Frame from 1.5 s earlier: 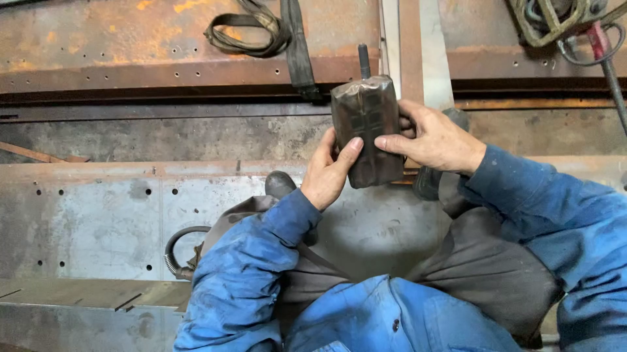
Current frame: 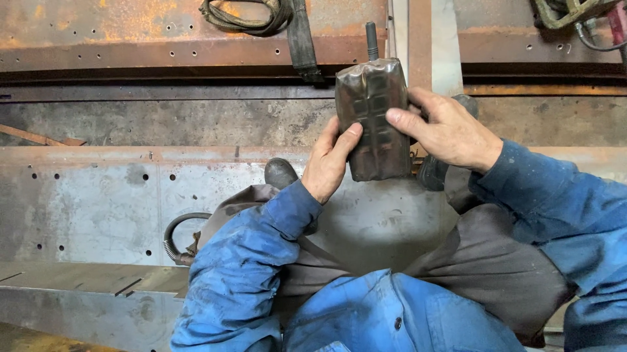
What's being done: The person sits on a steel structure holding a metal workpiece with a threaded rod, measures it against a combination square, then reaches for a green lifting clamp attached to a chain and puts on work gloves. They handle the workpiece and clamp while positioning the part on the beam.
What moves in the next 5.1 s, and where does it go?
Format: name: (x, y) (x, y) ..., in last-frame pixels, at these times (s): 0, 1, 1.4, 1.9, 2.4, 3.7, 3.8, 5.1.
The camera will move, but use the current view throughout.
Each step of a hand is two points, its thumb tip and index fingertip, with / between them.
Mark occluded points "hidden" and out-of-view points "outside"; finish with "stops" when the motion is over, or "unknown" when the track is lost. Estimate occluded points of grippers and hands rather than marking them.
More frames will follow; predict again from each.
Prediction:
left hand: (356, 127)/(362, 117) (358, 132)/(356, 116) (359, 132)/(354, 118) (348, 124)/(354, 121) (349, 127)/(355, 118) (353, 128)/(352, 119) (353, 128)/(351, 120) (340, 121)/(347, 114)
right hand: (392, 116)/(393, 105) (385, 115)/(385, 101) (379, 134)/(386, 109) (379, 126)/(384, 105) (385, 111)/(381, 100) (375, 132)/(380, 107) (375, 133)/(382, 107) (382, 102)/(382, 98)

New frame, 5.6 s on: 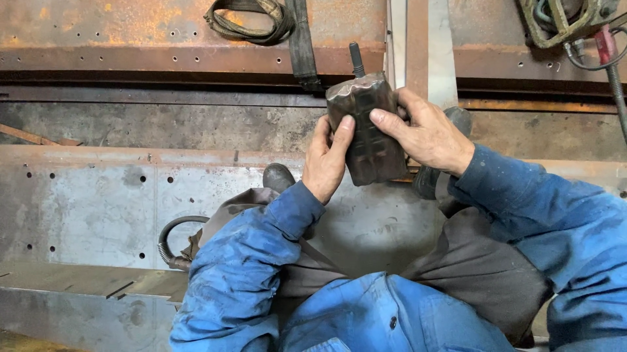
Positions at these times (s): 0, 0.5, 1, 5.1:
dark plastic-wrapped box with protruding rod: (366, 129) (364, 137) (363, 145) hidden
L-shaped metal measuring square: (160, 331) (160, 331) (160, 331) outside
left hand: (349, 122)/(350, 119) (381, 148)/(343, 104) (364, 140)/(369, 119) outside
right hand: (376, 116)/(385, 107) (374, 126)/(384, 113) (381, 123)/(372, 114) unknown

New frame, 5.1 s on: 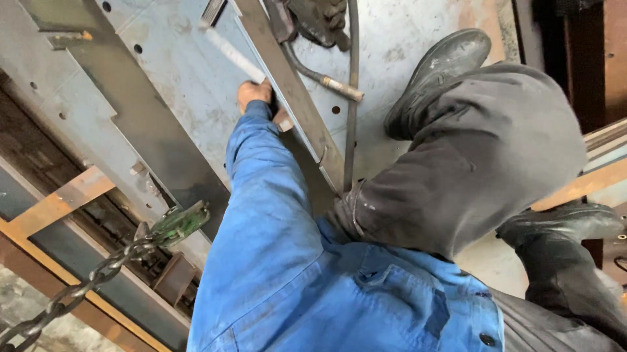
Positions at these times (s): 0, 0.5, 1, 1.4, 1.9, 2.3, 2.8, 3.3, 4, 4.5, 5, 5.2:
L-shaped metal measuring square: (233, 54) (199, 36) outside hidden outside outside outside outside outside outside outside outside
left hand: (270, 75)/(258, 85) (215, 25)/(212, 34) outside unknown

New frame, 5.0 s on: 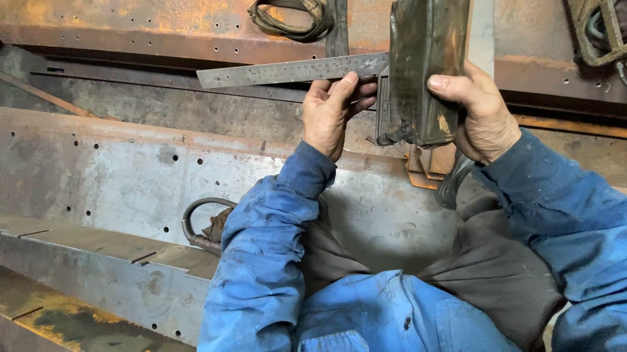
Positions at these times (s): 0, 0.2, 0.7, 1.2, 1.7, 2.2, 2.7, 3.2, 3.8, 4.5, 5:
dark plastic-wrapped box with protruding rod: (428, 68) (427, 68) (432, 66) (426, 70) (422, 72) (430, 70) (449, 55) (478, 46) (476, 44) (469, 43) (439, 62)
L-shaped metal measuring square: (312, 70) (311, 70) (311, 73) (307, 74) (314, 67) (345, 72) (366, 97) (393, 63) (393, 62) (391, 63) (387, 71)
left hand: (349, 76)/(353, 76) (346, 76)/(352, 77) (320, 72)/(359, 74) (332, 73)/(357, 79) (343, 74)/(344, 77) (317, 65)/(355, 80) (298, 68)/(395, 96) (326, 76)/(356, 75) (331, 82)/(336, 77) (337, 83)/(335, 81) (334, 77)/(329, 89)
right hand: (440, 82)/(420, 61) (439, 81)/(419, 61) (445, 78)/(423, 60) (430, 89)/(422, 55) (431, 91)/(417, 58) (445, 86)/(421, 60) (463, 61)/(437, 47) (488, 43)/(470, 21) (480, 57)/(472, 22) (471, 60)/(464, 20) (445, 88)/(441, 47)

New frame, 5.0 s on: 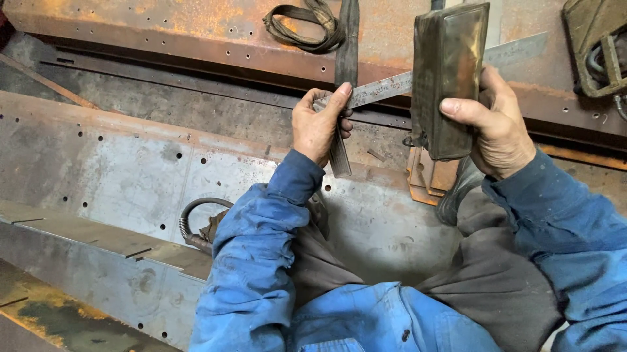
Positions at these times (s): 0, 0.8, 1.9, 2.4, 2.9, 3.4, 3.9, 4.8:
dark plastic-wrapped box with protruding rod: (448, 81) (458, 78) (478, 72) (549, 50) (561, 52) (451, 52) (419, 92) (430, 96)
L-shaped metal measuring square: (397, 86) (404, 92) (381, 87) (385, 88) (389, 90) (365, 92) (336, 114) (395, 135)
left hand: (346, 88)/(339, 99) (370, 103)/(368, 106) (331, 104)/(330, 89) unknown
right hand: (452, 105)/(450, 67) (458, 103)/(454, 61) (466, 88)/(475, 50) (574, 84)/(562, 10) (578, 79)/(550, 30) (457, 96)/(456, 50) (416, 120)/(425, 74) (433, 107)/(432, 81)

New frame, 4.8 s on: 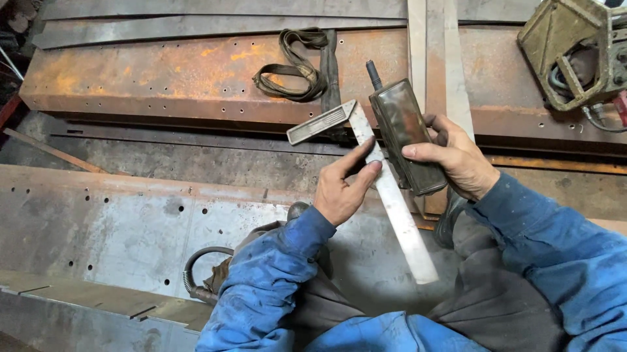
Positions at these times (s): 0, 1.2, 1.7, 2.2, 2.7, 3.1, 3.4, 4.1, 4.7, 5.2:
dark plastic-wrapped box with protruding rod: (408, 138) (405, 159) (408, 159) (417, 157) (421, 155) (417, 155) stops
L-shaped metal measuring square: (380, 174) (369, 171) (363, 165) (342, 155) (337, 147) (338, 147) (339, 149) (341, 152) stops
left hand: (374, 167)/(372, 139) (372, 166)/(358, 144) (366, 163)/(352, 142) (344, 150)/(331, 134) (341, 145)/(327, 133) (337, 141)/(327, 129) (337, 139)/(330, 130) (339, 142)/(330, 131) stops
right hand: (411, 148)/(409, 125) (403, 147)/(400, 128) (420, 131)/(406, 126) (429, 132)/(415, 124) (433, 131)/(423, 124) (424, 148)/(420, 126) (423, 147)/(414, 123) (428, 144)/(416, 125) (427, 143)/(416, 127) (411, 154)/(416, 120)

